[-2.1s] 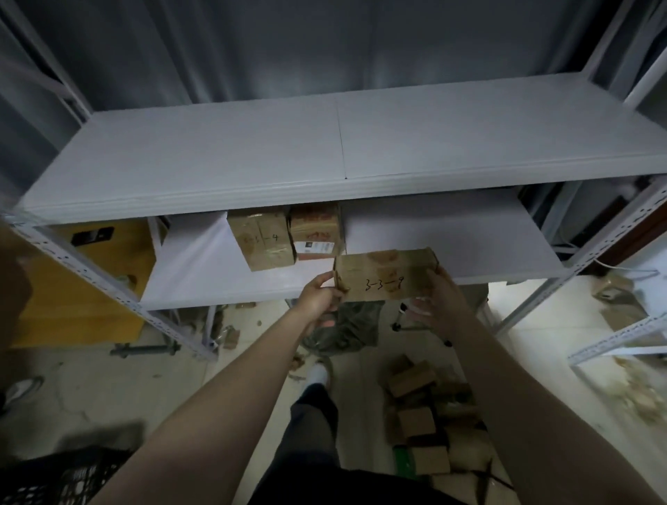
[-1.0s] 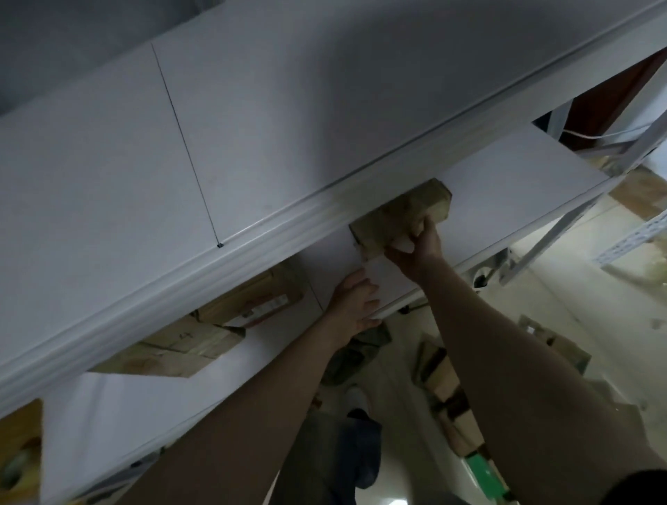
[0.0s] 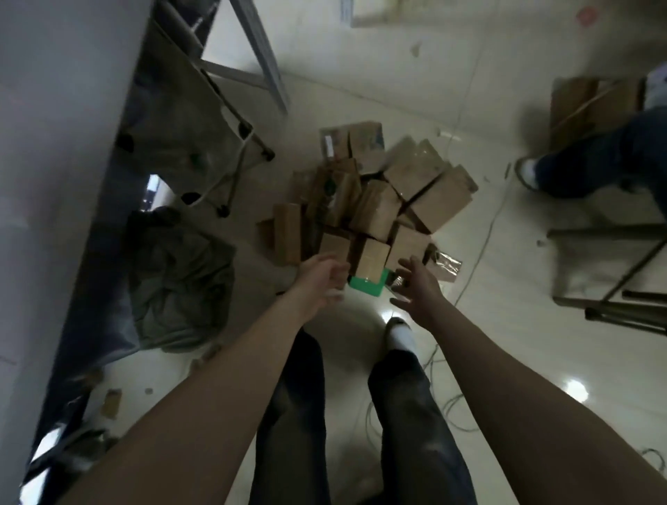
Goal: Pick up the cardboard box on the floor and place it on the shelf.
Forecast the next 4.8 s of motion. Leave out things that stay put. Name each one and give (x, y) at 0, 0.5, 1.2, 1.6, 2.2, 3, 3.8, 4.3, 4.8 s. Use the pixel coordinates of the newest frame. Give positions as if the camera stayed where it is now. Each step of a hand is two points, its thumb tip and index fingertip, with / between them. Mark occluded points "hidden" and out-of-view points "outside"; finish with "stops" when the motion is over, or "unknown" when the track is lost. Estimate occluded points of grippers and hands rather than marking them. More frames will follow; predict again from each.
small labelled cardboard box marked 3-1-4: (372, 260) (374, 261) (375, 235) (401, 153) hidden hidden hidden hidden hidden
left hand: (340, 267)/(339, 255) (368, 260)/(357, 251) (353, 215)/(363, 228) (393, 157)/(378, 160) unknown
right hand: (407, 260)/(392, 263) (385, 252)/(377, 253) (404, 212)/(392, 223) (448, 130)/(434, 138) unknown

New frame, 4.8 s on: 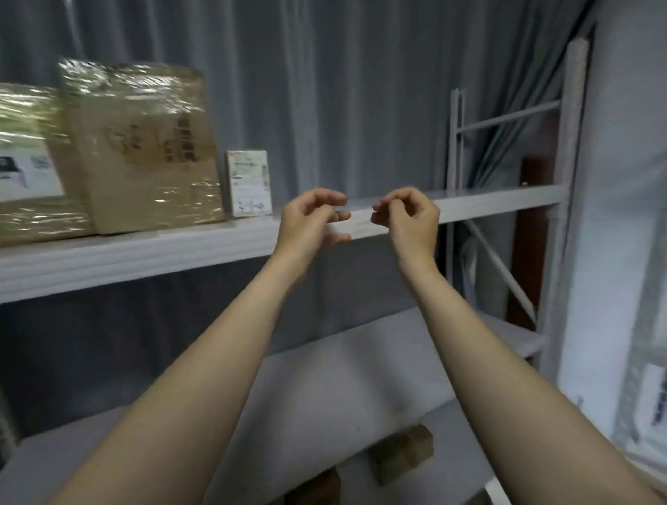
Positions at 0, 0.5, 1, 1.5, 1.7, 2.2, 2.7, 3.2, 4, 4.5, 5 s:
labelled cardboard box marked 3-3-8: outside outside outside outside outside outside outside (590, 457) outside outside outside
left hand: (326, 219)/(342, 207) (568, 414)/(583, 407) outside outside outside outside outside (566, 454)/(542, 440) outside outside outside
right hand: (394, 211)/(381, 208) (631, 443)/(620, 436) outside outside outside outside outside (646, 485)/(626, 457) outside outside outside

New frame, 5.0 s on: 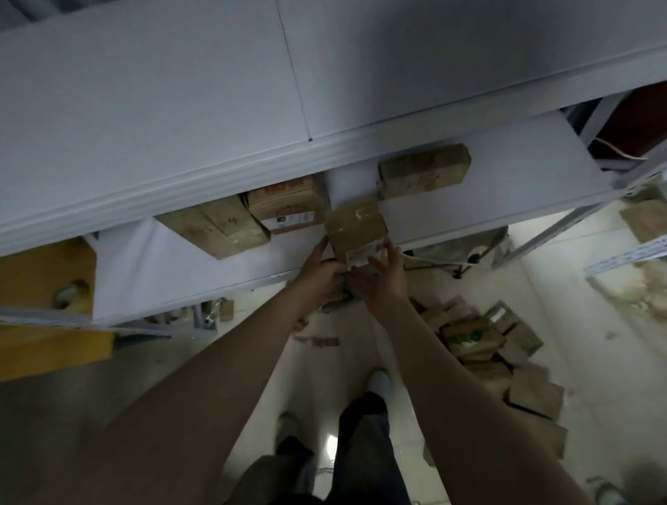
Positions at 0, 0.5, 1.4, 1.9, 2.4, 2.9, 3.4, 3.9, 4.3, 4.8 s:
labelled cardboard box marked 3-3-8: (357, 233) (354, 203) (352, 184) stops
taped cardboard box marked 3-1-8: (482, 462) (482, 462) (482, 462) (482, 462) (484, 470) (495, 446) (623, 407) outside hidden hidden
left hand: (351, 268)/(332, 233) (352, 244)/(336, 225) (377, 297)/(384, 295) (484, 428)/(492, 433) (479, 464)/(481, 452) (496, 414)/(489, 430) (604, 396)/(607, 382) outside unknown
right hand: (386, 241)/(371, 246) (381, 217)/(371, 213) (461, 311)/(441, 303) (519, 489)/(505, 475) (493, 483)/(489, 490) (520, 480)/(498, 458) (619, 432)/(616, 429) outside unknown

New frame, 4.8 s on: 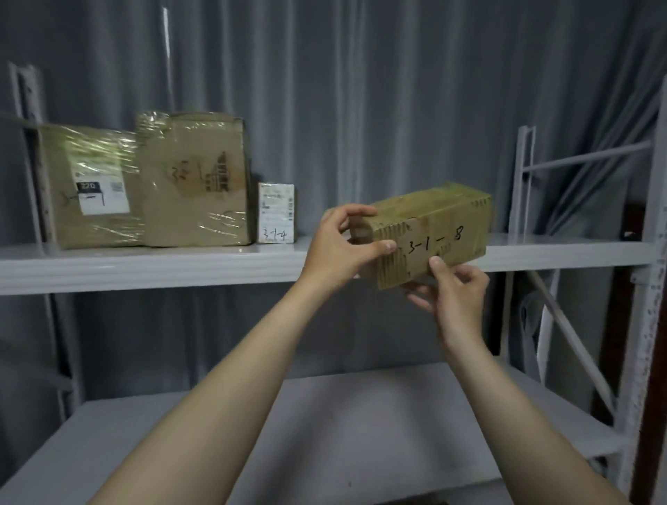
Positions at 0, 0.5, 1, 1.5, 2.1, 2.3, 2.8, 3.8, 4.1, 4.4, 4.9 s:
taped cardboard box marked 3-1-8: (425, 235) (386, 224) (414, 221) (419, 219) stops
left hand: (395, 248)/(375, 217) (352, 210)/(344, 194) (378, 212)/(372, 196) (397, 184)/(396, 190) (536, 257)/(553, 262) (629, 402)/(649, 414) outside outside outside outside outside
right hand: (434, 260)/(445, 268) (379, 237)/(378, 229) (387, 223)/(396, 216) (414, 215)/(425, 221) (601, 289)/(586, 295) outside outside outside outside outside outside

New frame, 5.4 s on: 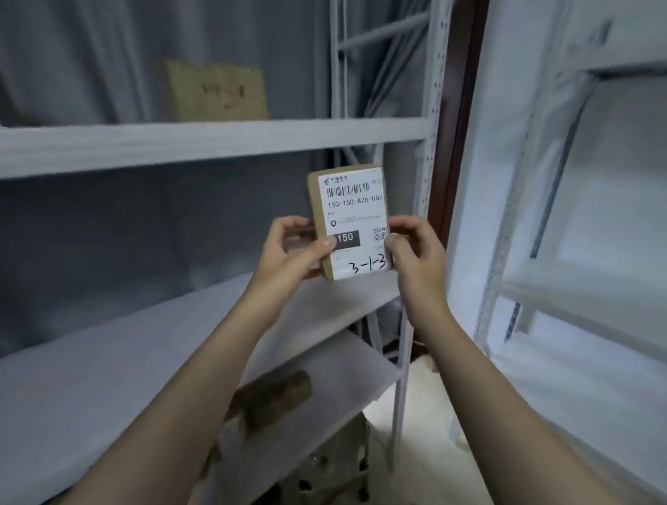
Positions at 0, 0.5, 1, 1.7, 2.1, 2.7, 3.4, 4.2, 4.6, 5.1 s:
small labelled cardboard box marked 3-1-4: outside outside outside outside (40, 69) (42, 80) stops
small labelled cardboard box marked 3-1-3: (350, 223) outside outside outside outside outside outside outside stops
left hand: (330, 241)/(312, 228) outside outside outside outside outside outside outside (124, 216)/(131, 210) (418, 467)/(419, 465)
right hand: (390, 241)/(385, 226) (45, 81)/(30, 39) outside outside outside outside outside outside (230, 214)/(216, 210) outside

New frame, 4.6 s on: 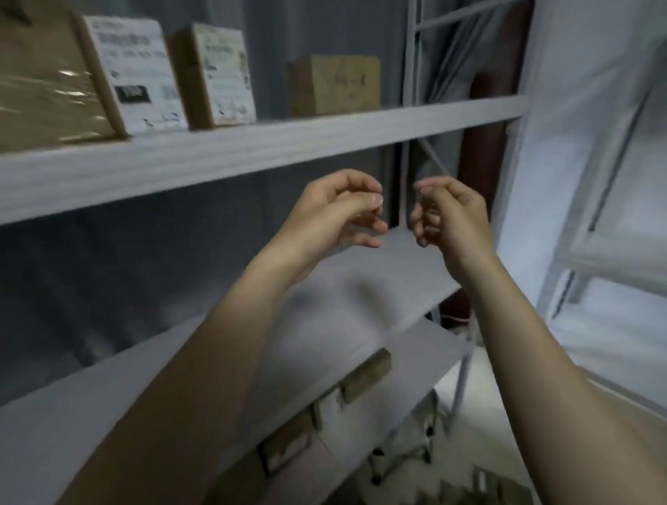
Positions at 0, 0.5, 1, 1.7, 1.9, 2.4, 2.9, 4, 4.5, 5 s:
larger cardboard box with 15H label: hidden outside outside outside outside outside (562, 450) (405, 247) (345, 332) outside
left hand: (377, 202)/(378, 196) (569, 428)/(572, 426) outside outside outside outside (544, 457)/(527, 455) (373, 259)/(351, 239) (320, 345)/(295, 332) outside
right hand: (427, 197)/(415, 193) (634, 468)/(622, 467) outside outside outside outside (570, 467)/(560, 470) (431, 242)/(421, 242) (368, 303)/(358, 323) (340, 477)/(341, 494)

